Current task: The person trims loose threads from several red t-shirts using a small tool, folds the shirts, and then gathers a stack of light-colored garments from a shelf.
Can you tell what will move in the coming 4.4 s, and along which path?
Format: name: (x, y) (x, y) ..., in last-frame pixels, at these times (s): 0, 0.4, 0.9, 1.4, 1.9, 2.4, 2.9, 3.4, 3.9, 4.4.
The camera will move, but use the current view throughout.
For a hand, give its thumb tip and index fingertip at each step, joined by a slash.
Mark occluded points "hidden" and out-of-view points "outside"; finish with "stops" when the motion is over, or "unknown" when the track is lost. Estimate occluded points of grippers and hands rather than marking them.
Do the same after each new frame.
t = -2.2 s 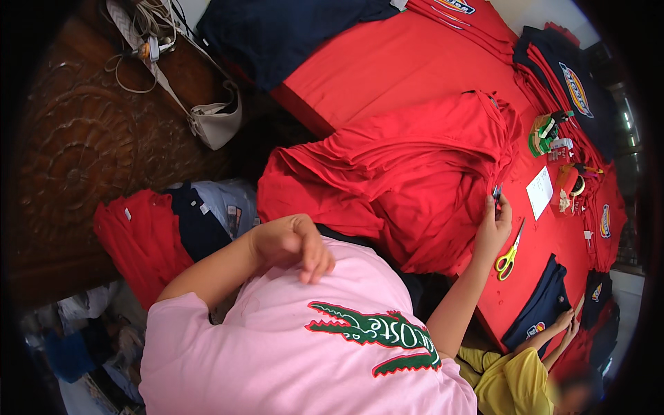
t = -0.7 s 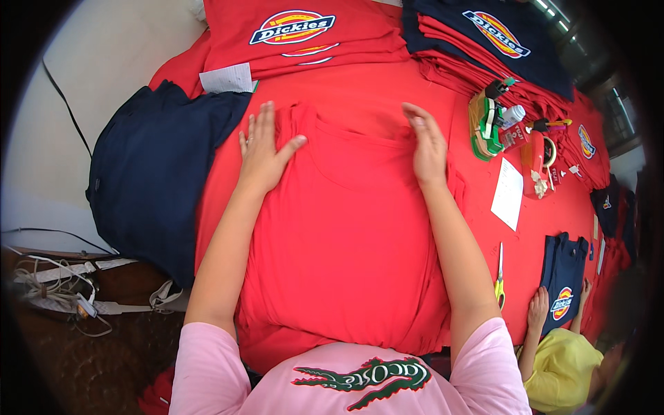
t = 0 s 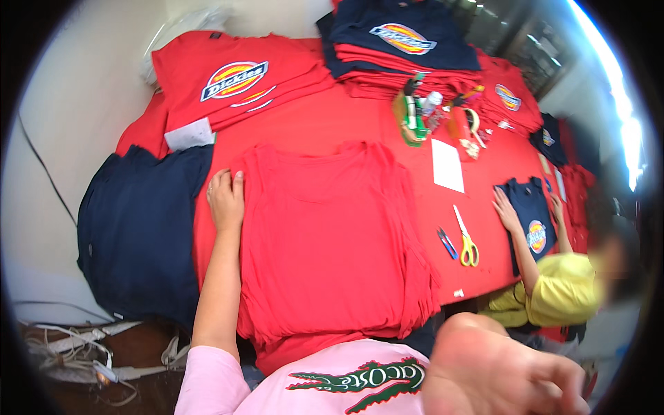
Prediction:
stack of plain red t-shirts: (327, 244) (327, 244) (327, 244) (327, 244) (314, 260) (344, 252) (334, 276) (249, 376) (286, 394) (309, 227)
left hand: (236, 175)/(228, 175) (220, 174)/(224, 178) (207, 198)/(207, 192) (246, 293)/(231, 270) (283, 303)/(275, 282) (305, 275)/(318, 276) (353, 290)/(370, 284) (305, 240)/(309, 203) (149, 71)/(118, 64) (330, 272)/(305, 249)

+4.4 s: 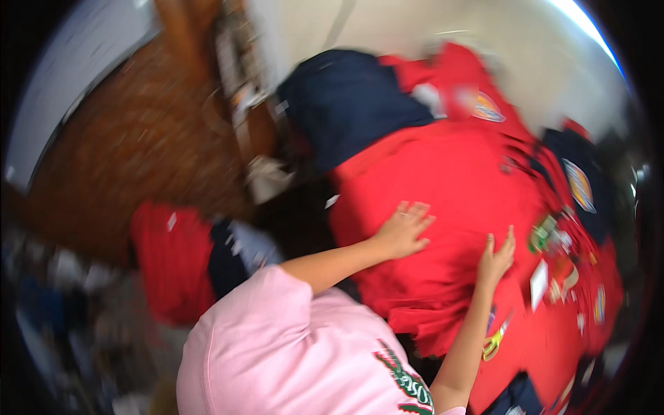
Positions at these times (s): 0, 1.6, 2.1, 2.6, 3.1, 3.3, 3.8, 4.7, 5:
left hand: (428, 244)/(434, 216) (359, 306)/(370, 278) (351, 272)/(346, 256) (282, 317)/(274, 308) (296, 290)/(292, 282) (302, 281)/(297, 274) (295, 279)/(291, 273) (454, 243)/(470, 227) (449, 260)/(468, 239)
right hand: (491, 237)/(511, 229) (465, 234)/(479, 220) (467, 235)/(481, 221) (467, 237)/(479, 222) (453, 235)/(471, 222) (451, 239)/(469, 227) (453, 274)/(464, 261) (479, 388)/(491, 389) (471, 389)/(485, 386)

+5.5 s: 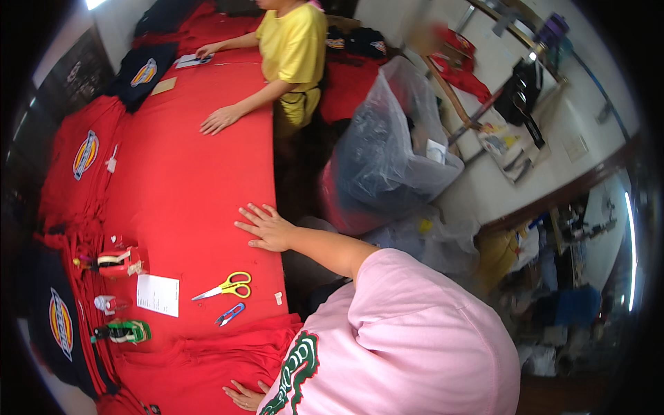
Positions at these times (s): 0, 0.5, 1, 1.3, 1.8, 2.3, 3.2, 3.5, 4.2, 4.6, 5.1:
large clear plastic bag of shirts: (389, 150) (389, 150) (389, 150) (389, 150) (389, 150) (389, 150) (379, 153) (388, 153) (389, 127) stops
left hand: (252, 377)/(227, 380) (252, 385)/(228, 387) (229, 389)/(214, 386) (226, 388)/(210, 385) (236, 391)/(220, 391) (226, 392)/(211, 388) (252, 310)/(239, 296) (277, 227)/(279, 208) (266, 213)/(265, 213) (264, 220)/(263, 218) (262, 221)/(258, 218)
right hand: (253, 243)/(240, 222) (247, 252)/(236, 232) (261, 270)/(247, 249) (317, 270)/(316, 256) (325, 263)/(322, 258) (416, 189)/(442, 184) (356, 224)/(352, 209) (364, 229)/(362, 216) (442, 185)/(435, 195) (445, 168)/(434, 172) (443, 160)/(438, 162)

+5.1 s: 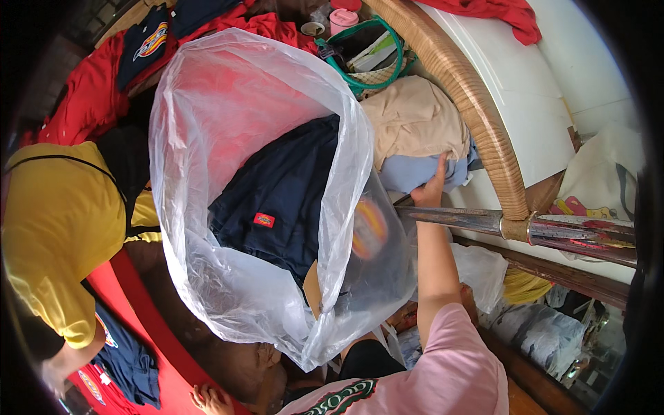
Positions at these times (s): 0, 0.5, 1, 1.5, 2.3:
stack of cream and light blue garments: (418, 133) (412, 129) (427, 182) (471, 256) (375, 414)
left hand: (220, 393)/(216, 392) (222, 394)/(218, 394) (221, 392)/(217, 392) (219, 388)/(215, 387) (236, 390)/(233, 388)
right hand: (437, 158)/(427, 149) (423, 141)/(416, 138) (483, 202)/(474, 185) (502, 289)/(491, 269) outside/(417, 404)

